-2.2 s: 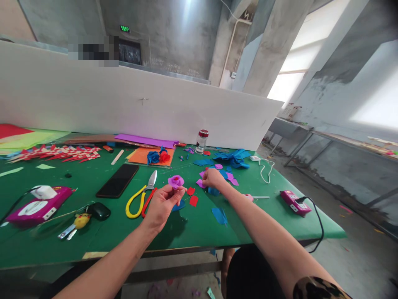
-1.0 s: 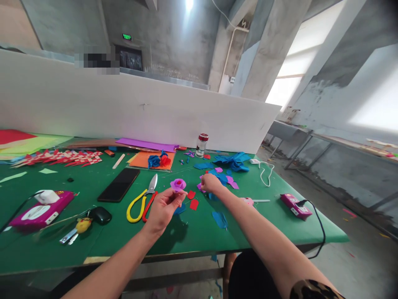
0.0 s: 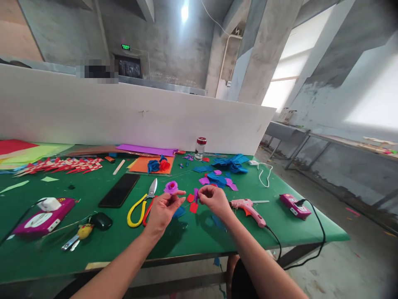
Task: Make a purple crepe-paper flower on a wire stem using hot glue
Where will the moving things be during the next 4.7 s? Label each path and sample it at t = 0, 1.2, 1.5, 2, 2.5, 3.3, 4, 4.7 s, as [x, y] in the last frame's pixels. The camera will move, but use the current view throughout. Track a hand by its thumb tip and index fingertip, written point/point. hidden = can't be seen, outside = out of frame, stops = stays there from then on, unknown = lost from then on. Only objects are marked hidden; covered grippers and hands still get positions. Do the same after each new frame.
purple crepe-paper flower on wire stem: [172, 188] [174, 185] [171, 184] [178, 189] [189, 194] [193, 204] [186, 194] [186, 194]
purple crepe-paper petal: [196, 194] [189, 202] [188, 200] [199, 210] [205, 205] [203, 207] [194, 213] [195, 215]
left hand: [186, 199]/[185, 195] [186, 198]/[184, 199] [185, 197]/[183, 198] [188, 202]/[186, 207] [198, 212]/[196, 212] stops
right hand: [198, 195]/[198, 197] [206, 193]/[206, 196] [201, 187]/[197, 189] [204, 212]/[196, 209] [204, 205]/[205, 206] [199, 206]/[202, 209] [198, 212]/[194, 209] [198, 210]/[195, 209]

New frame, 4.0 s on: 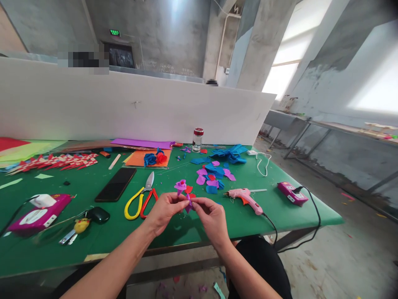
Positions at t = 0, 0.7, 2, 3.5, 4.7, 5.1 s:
right hand: [193, 203]/[190, 201] [193, 202]/[191, 200] [195, 194]/[192, 201] [192, 198]/[191, 201] stops

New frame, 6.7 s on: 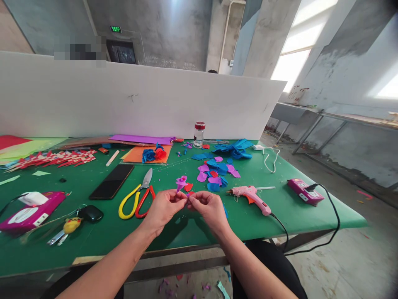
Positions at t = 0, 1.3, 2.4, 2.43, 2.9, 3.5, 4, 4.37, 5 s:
purple crepe-paper flower on wire stem: [182, 182] [181, 182] [172, 180] [172, 179] [178, 184] [190, 188] stops
purple crepe-paper petal: [188, 199] [190, 198] [191, 196] [191, 197] [192, 208] [192, 212] stops
pink hot glue gun: [249, 194] [249, 194] [249, 194] [249, 194] [250, 193] [250, 193] [244, 191] [232, 196] [218, 205]
left hand: [190, 200]/[189, 201] [190, 200]/[189, 200] [186, 192]/[185, 196] [186, 192]/[185, 196] [193, 202]/[189, 204] [188, 206]/[188, 209] [187, 207]/[188, 210] stops
right hand: [188, 197]/[189, 200] [188, 199]/[188, 203] [191, 197]/[193, 201] [191, 198]/[193, 202] [231, 191]/[229, 188] [256, 201]/[259, 204] [246, 206]/[249, 202] [228, 207]/[228, 198] [219, 215]/[214, 208]

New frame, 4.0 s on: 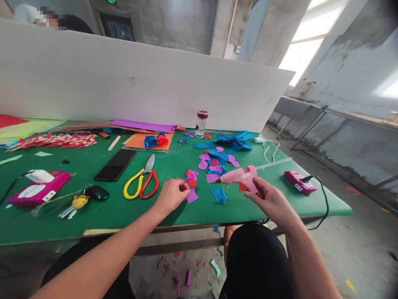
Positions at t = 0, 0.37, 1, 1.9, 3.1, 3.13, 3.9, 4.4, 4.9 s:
pink hot glue gun: [243, 178] [232, 181] [218, 189] [214, 191] [216, 188] [216, 188] [215, 189] [214, 191] [217, 189]
right hand: [245, 191]/[248, 188] [228, 190]/[227, 183] [219, 197]/[214, 192] [217, 200]/[212, 193] [219, 197]/[213, 187] [219, 197]/[213, 187] [218, 198]/[215, 195] [216, 199]/[213, 196] [220, 198]/[217, 196]

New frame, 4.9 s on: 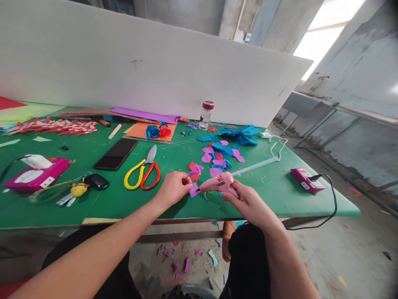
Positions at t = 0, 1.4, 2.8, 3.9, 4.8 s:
purple crepe-paper flower on wire stem: [196, 170] [193, 167] [183, 150] [188, 153] [190, 155]
purple crepe-paper petal: [194, 189] [193, 188] [196, 167] [213, 150] [203, 154]
pink hot glue gun: [221, 183] [248, 170] [246, 177] stops
left hand: [188, 185]/[191, 188] [191, 183]/[190, 186] [189, 166]/[188, 169] [190, 165]/[185, 166] [193, 168]/[187, 168]
right hand: [223, 192]/[221, 190] [250, 172]/[251, 182] [202, 167]/[201, 177] [220, 151]/[217, 165] [208, 156]/[205, 169]

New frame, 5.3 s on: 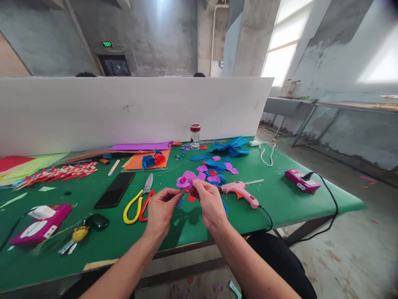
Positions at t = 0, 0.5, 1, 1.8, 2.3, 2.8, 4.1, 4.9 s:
purple crepe-paper flower on wire stem: [183, 182] [184, 181] [183, 181] [184, 181] [183, 181] [183, 182] [178, 189] [179, 189]
purple crepe-paper petal: [190, 178] [189, 178] [189, 178] [189, 178] [187, 179] [186, 179] [182, 183] [184, 184]
right hand: [194, 180]/[196, 194] [193, 182]/[191, 192] [193, 182]/[192, 192] [192, 182]/[189, 189] [188, 185]/[186, 188] [182, 191]/[179, 189] [182, 199]/[175, 195] [180, 201]/[175, 195]

